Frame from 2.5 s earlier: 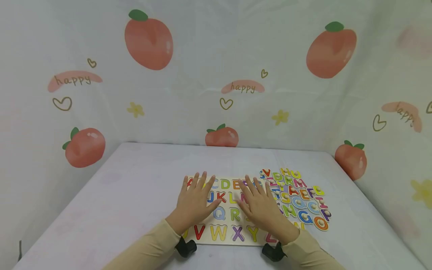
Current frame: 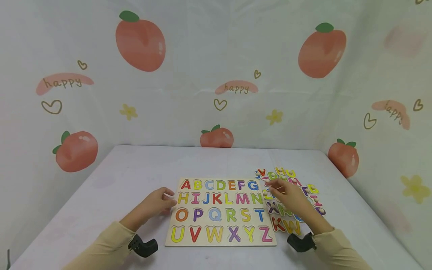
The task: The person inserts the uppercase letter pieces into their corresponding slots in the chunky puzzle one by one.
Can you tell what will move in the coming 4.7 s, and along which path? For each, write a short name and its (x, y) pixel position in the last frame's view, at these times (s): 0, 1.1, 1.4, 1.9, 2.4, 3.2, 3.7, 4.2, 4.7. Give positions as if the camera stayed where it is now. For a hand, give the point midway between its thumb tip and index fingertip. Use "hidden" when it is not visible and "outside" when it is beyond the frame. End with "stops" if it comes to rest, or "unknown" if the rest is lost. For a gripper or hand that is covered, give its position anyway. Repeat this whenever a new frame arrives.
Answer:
red letter A piece: (288, 190) (288, 190) (288, 190) (288, 190) (288, 190) (287, 190) (287, 189) (284, 182) (259, 173)
right hand: (267, 189) (290, 185) (290, 185) (289, 187) (287, 189) (286, 192) (287, 191) (282, 184) (258, 173)

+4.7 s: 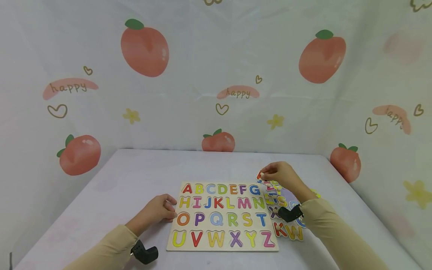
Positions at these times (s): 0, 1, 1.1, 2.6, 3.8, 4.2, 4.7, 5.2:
red letter A piece: (261, 176) (203, 183) (199, 186) (187, 188) stops
right hand: (260, 177) (201, 184) (197, 186) (184, 189) (230, 172) (267, 167) (306, 175) (317, 187)

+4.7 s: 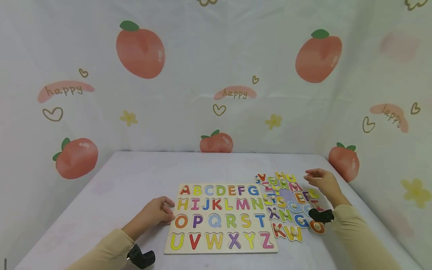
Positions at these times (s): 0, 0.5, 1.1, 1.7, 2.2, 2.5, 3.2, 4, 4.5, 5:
yellow letter B piece: (313, 194) (313, 194) (313, 193) (314, 191) (294, 177) (273, 173) (222, 179) (198, 188) stops
right hand: (305, 175) (315, 187) (313, 193) (313, 191) (292, 177) (271, 172) (219, 180) (196, 188) stops

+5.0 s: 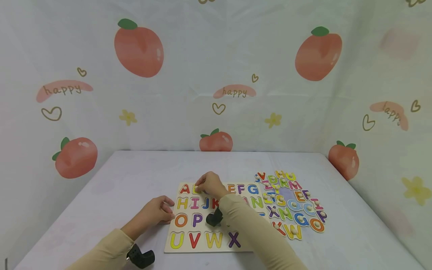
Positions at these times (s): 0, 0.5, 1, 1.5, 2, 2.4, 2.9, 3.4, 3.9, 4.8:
right hand: (193, 190) (193, 191) (194, 189) (208, 183) (240, 179) (273, 181) (300, 196) (306, 203) (307, 207) (307, 211)

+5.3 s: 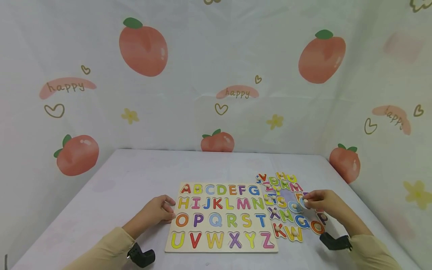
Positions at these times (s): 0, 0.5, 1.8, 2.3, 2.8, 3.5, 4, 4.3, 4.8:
light blue letter C piece: (306, 202) (284, 189) (219, 188) (210, 189) stops
right hand: (303, 203) (281, 192) (217, 188) (207, 188) (206, 190) (206, 190) (221, 181) (242, 178) (280, 179)

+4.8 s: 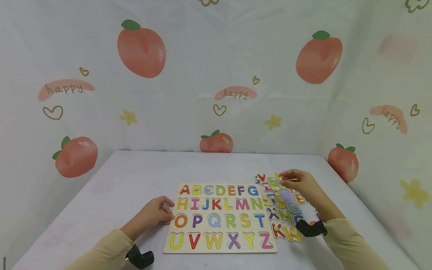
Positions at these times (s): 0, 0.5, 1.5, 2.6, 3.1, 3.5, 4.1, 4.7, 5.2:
green letter D piece: (273, 181) (273, 181) (273, 182) (272, 182) (270, 176) (260, 172) (241, 177) (221, 189) (219, 190)
right hand: (279, 179) (286, 185) (273, 180) (272, 182) (270, 177) (259, 173) (239, 178) (221, 190) (217, 191)

